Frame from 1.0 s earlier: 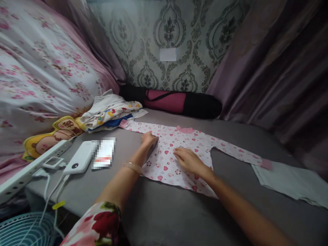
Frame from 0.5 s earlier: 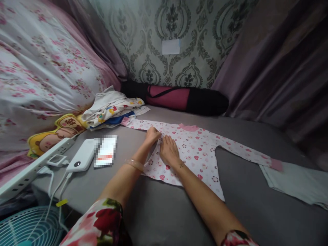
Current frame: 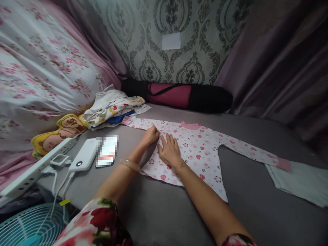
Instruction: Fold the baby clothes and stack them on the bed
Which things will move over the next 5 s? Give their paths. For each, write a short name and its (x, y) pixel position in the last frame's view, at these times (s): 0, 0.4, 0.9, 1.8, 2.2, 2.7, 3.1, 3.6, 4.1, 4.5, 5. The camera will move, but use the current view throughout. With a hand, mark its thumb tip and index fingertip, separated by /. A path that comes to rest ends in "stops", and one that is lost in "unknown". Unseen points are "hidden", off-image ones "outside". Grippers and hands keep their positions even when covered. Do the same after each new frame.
pink and white patterned baby shirt: (186, 154) (187, 155) (187, 157) (189, 154) (189, 154) (189, 154) (189, 154) (189, 154) (189, 154) (189, 154) (193, 158)
left hand: (158, 132)/(158, 133) (151, 164)/(146, 167) (140, 165)/(140, 167) (174, 153)/(174, 143) (173, 165)/(173, 150) (185, 174)/(185, 160) (174, 153)/(170, 143) (186, 132)/(186, 128) (188, 129)/(185, 125) (192, 131)/(190, 125) (219, 140)/(216, 132)
right hand: (159, 145)/(162, 136) (159, 145)/(162, 136) (143, 169)/(149, 156) (194, 167)/(194, 152) (208, 219)/(197, 191) (191, 181)/(187, 164) (198, 163)/(200, 151) (195, 134)/(197, 127) (196, 131)/(200, 125) (216, 127)/(215, 123) (220, 132)/(218, 133)

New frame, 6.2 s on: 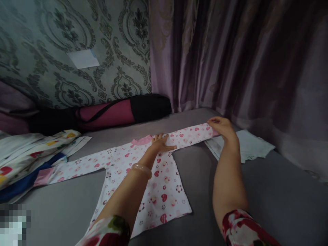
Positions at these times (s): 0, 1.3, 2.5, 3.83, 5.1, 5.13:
pink and white patterned baby shirt: (152, 180) (145, 178) stops
right hand: (208, 123)/(208, 122) (166, 114)/(168, 110) (167, 127)/(165, 127) (162, 127)/(163, 126) (154, 143)/(162, 135) (154, 143)/(162, 135)

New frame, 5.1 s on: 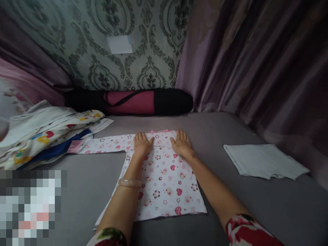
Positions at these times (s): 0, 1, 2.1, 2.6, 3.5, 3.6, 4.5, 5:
pink and white patterned baby shirt: (159, 169) (153, 170) hidden (137, 179) (158, 171) (158, 171) (162, 169) (158, 168)
right hand: (172, 138)/(180, 132) (149, 140)/(153, 132) (130, 142)/(134, 135) (128, 144)/(132, 136) (168, 134)/(168, 132) (170, 136)/(170, 131) (184, 137)/(184, 131) (159, 143)/(159, 135)

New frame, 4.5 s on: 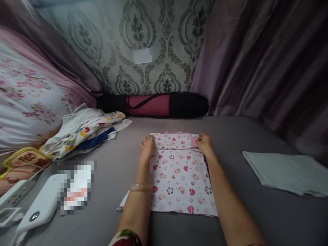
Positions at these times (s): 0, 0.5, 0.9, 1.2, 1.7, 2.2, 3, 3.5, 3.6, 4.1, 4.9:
left hand: (151, 146)/(154, 136) (171, 143)/(169, 136) (162, 140)/(156, 135) (162, 140)/(156, 135) (160, 138)/(153, 135) (164, 136)/(158, 132) (162, 139)/(155, 135) (158, 138)/(152, 135) (157, 137)/(152, 135) (161, 154)/(159, 144) (158, 183)/(159, 165)
right hand: (198, 140)/(198, 135) (173, 144)/(173, 137) (175, 143)/(179, 136) (179, 142)/(185, 136) (185, 142)/(193, 136) (183, 140)/(187, 133) (181, 141)/(186, 134) (188, 139)/(194, 135) (189, 138)/(193, 135) (180, 157)/(181, 147) (184, 189)/(182, 170)

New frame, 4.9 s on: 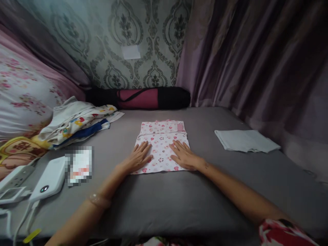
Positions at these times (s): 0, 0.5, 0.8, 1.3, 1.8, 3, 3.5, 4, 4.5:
pink and white patterned baby shirt: (162, 144) (162, 144) (162, 144) (162, 144) (163, 144) (161, 133) (162, 130) stops
left hand: (152, 156)/(152, 144) (136, 174)/(142, 171) (135, 173)/(141, 172) (124, 176)/(137, 170) (127, 174)/(135, 173) (135, 126)/(138, 124) (139, 123)/(141, 120) (142, 122)/(139, 122) (142, 136)/(138, 141)
right hand: (172, 157)/(170, 146) (194, 172)/(186, 169) (187, 154)/(183, 151) (189, 150)/(187, 142) (195, 172)/(190, 169) (185, 124)/(183, 122) (182, 120)/(183, 122) (182, 121)/(182, 125) (184, 134)/(186, 139)

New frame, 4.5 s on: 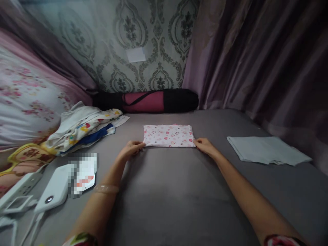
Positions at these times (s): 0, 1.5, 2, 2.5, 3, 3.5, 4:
left hand: (147, 144)/(143, 147) (162, 140)/(159, 132) (161, 135)/(155, 130) (160, 135)/(155, 128) (156, 138)/(152, 132) (154, 138)/(152, 133) (153, 137)/(151, 132)
right hand: (192, 141)/(194, 146) (165, 137)/(166, 131) (178, 130)/(180, 125) (180, 131)/(184, 126) (178, 132)/(182, 127) (170, 132)/(172, 127) (167, 131)/(169, 126)

